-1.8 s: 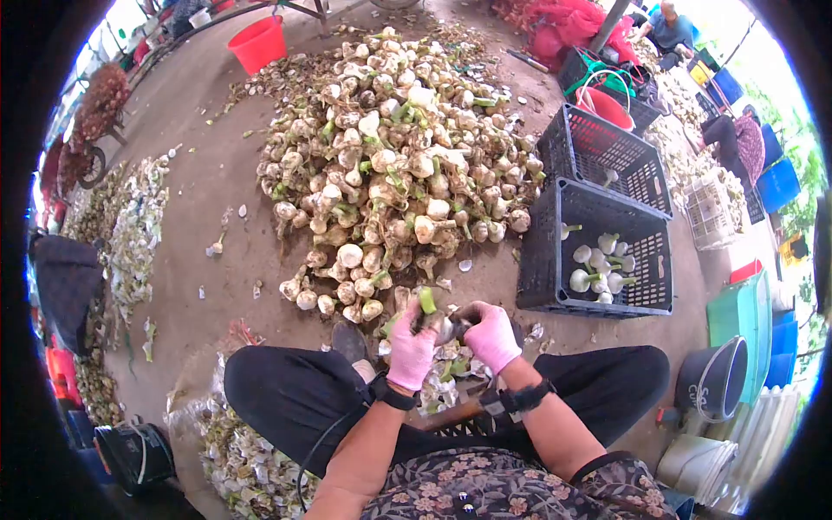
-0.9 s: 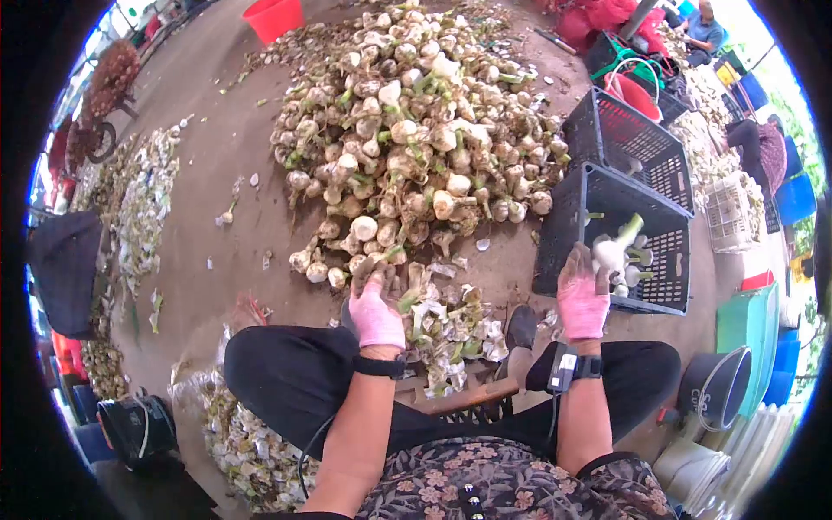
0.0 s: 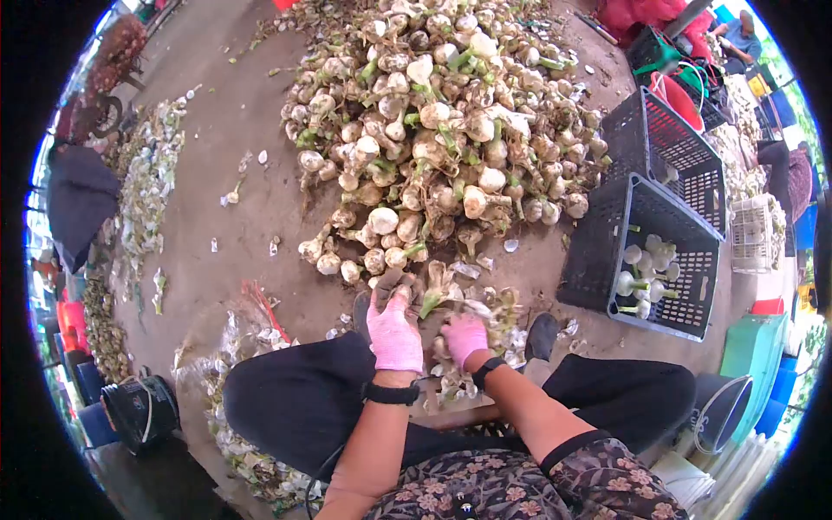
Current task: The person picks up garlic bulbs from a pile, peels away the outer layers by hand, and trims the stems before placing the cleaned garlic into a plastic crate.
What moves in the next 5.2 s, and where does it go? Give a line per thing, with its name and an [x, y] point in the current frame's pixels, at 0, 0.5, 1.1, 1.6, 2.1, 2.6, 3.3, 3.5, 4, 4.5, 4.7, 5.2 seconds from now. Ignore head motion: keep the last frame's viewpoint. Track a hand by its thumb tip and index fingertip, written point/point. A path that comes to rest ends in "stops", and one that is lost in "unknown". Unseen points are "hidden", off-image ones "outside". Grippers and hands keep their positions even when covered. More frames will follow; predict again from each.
garlic bulb with slim pale stem: [394, 286] [478, 316] [490, 326] [487, 316] [489, 319] [507, 336] [500, 335] [498, 340] [507, 357] [499, 346] [499, 343] [510, 342]
left hand: [404, 291]/[394, 273] [483, 335]/[475, 301] [495, 349]/[486, 316] [481, 324]/[467, 296] [495, 347]/[484, 305] [502, 365]/[499, 315] [504, 347]/[503, 317] [491, 339]/[505, 319] [496, 352]/[513, 331] [510, 359]/[494, 305] [509, 359]/[497, 308] [522, 359]/[507, 310]
right hand: [450, 337]/[448, 330] [506, 323]/[499, 299] [511, 310]/[506, 300] [527, 330]/[519, 308] [534, 321]/[528, 298] [547, 313]/[541, 295] [524, 345]/[532, 321] [523, 336]/[533, 311] [532, 335]/[527, 317] [501, 356]/[498, 329] [508, 346]/[502, 328] [543, 324]/[541, 302]

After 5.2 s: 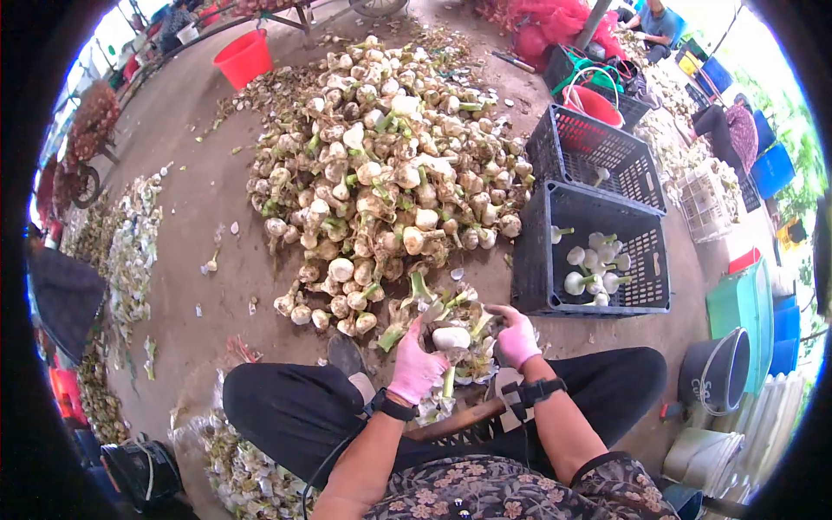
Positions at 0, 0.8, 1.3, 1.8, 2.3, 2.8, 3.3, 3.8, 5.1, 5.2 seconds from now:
large garlic bulb with short stem: hidden [439, 239] [413, 306] [425, 327] [424, 329] [444, 337] [453, 339] [450, 340] [517, 305] [566, 276]
left hand: [464, 351]/[443, 314] [439, 322]/[417, 308] [423, 332]/[394, 297] [441, 346]/[413, 307] [403, 318]/[417, 313] [451, 356]/[437, 318] [464, 364]/[450, 318] [448, 357]/[447, 317] [480, 343]/[464, 299] [471, 340]/[457, 302]
right hand: [490, 328]/[484, 309] [439, 238]/[448, 221] [443, 305]/[435, 294] [440, 309]/[439, 293] [454, 326]/[453, 304] [467, 320]/[464, 306] [476, 334]/[470, 311] [490, 334]/[466, 312] [513, 323]/[505, 307] [549, 301]/[540, 282]

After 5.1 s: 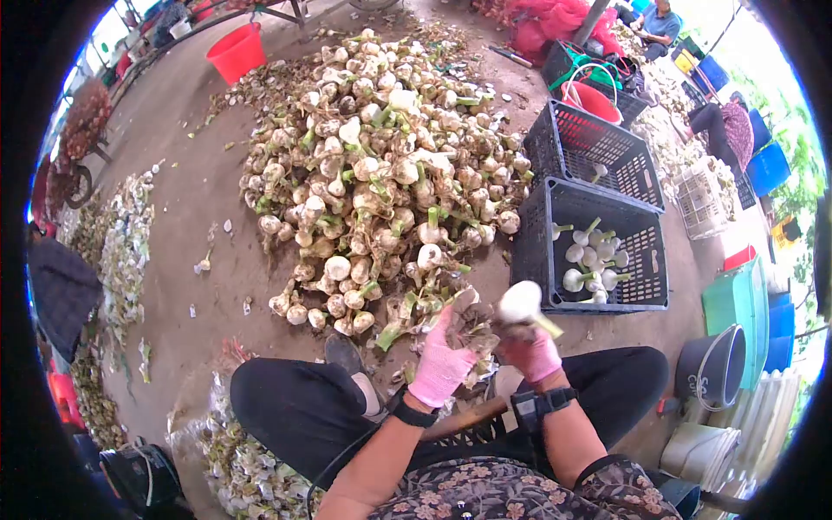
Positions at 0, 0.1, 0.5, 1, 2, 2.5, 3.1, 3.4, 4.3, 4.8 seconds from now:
large garlic bulb with short stem: [520, 304] [569, 275] hidden hidden hidden hidden hidden hidden hidden hidden
garlic bulb with thick green stem: hidden hidden [458, 276] [418, 303] [429, 323] [431, 333] [423, 318] [424, 323] [443, 331] [449, 343]
left hand: [485, 344]/[468, 300] [475, 341]/[460, 302] [440, 333]/[421, 313] [432, 329]/[400, 290] [438, 340]/[416, 305] [423, 335]/[436, 323] [421, 325]/[418, 310] [425, 331]/[413, 311] [425, 330]/[441, 317] [430, 334]/[447, 324]
right hand: [516, 323]/[507, 306] [553, 300]/[543, 281] [465, 267]/[469, 264] [464, 280]/[467, 268] [462, 327]/[457, 304] [469, 332]/[460, 310] [445, 337]/[455, 315] [456, 339]/[452, 325] [481, 339]/[464, 318] [471, 323]/[472, 315]

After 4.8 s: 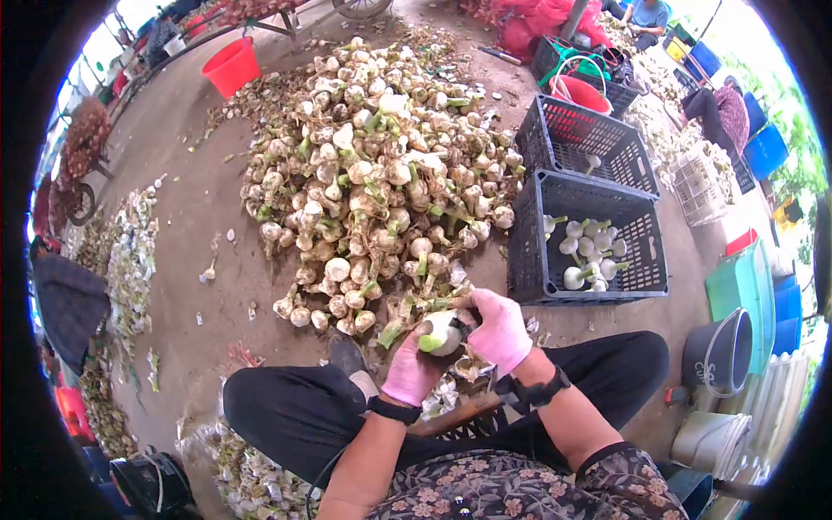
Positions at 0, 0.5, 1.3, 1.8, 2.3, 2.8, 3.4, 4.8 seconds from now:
garlic bulb with long green stem: hidden hidden hidden [450, 272] [428, 310] [423, 320] [436, 313] [447, 330]
left hand: [423, 325]/[441, 315] [439, 340]/[450, 320] [435, 332]/[423, 321] [433, 320]/[412, 310] [437, 329]/[414, 294] [418, 324]/[407, 299] [439, 331]/[412, 300] [452, 347]/[439, 312]
right hand: [463, 312]/[463, 305] [498, 323]/[488, 316] [465, 284]/[460, 273] [438, 276]/[440, 268] [430, 288]/[432, 279] [449, 309]/[449, 300] [460, 305]/[468, 310] [472, 329]/[461, 311]

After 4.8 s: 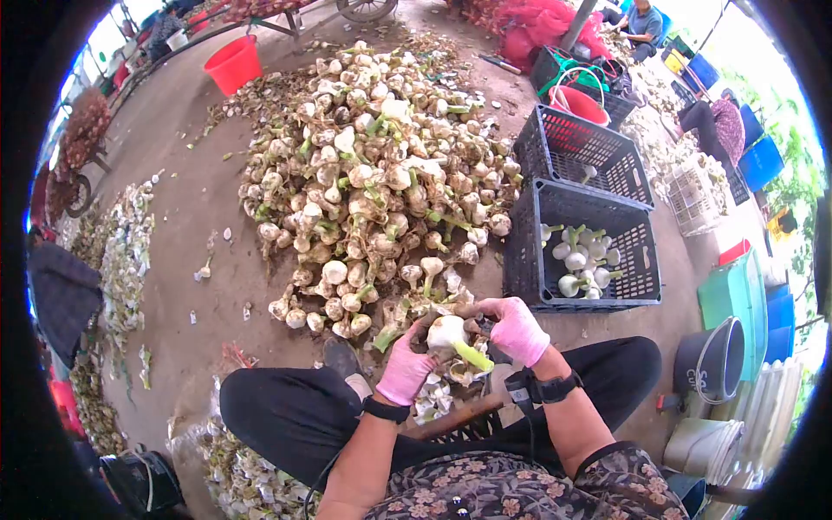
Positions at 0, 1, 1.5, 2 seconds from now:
garlic bulb with long green stem: [446, 334] [445, 334] [449, 338] [571, 254]
left hand: [452, 350]/[438, 316] [459, 352]/[433, 306] [465, 352]/[438, 306] [434, 327]/[420, 305]
right hand: [471, 333]/[460, 315] [470, 327]/[460, 314] [485, 333]/[469, 306] [542, 272]/[540, 257]

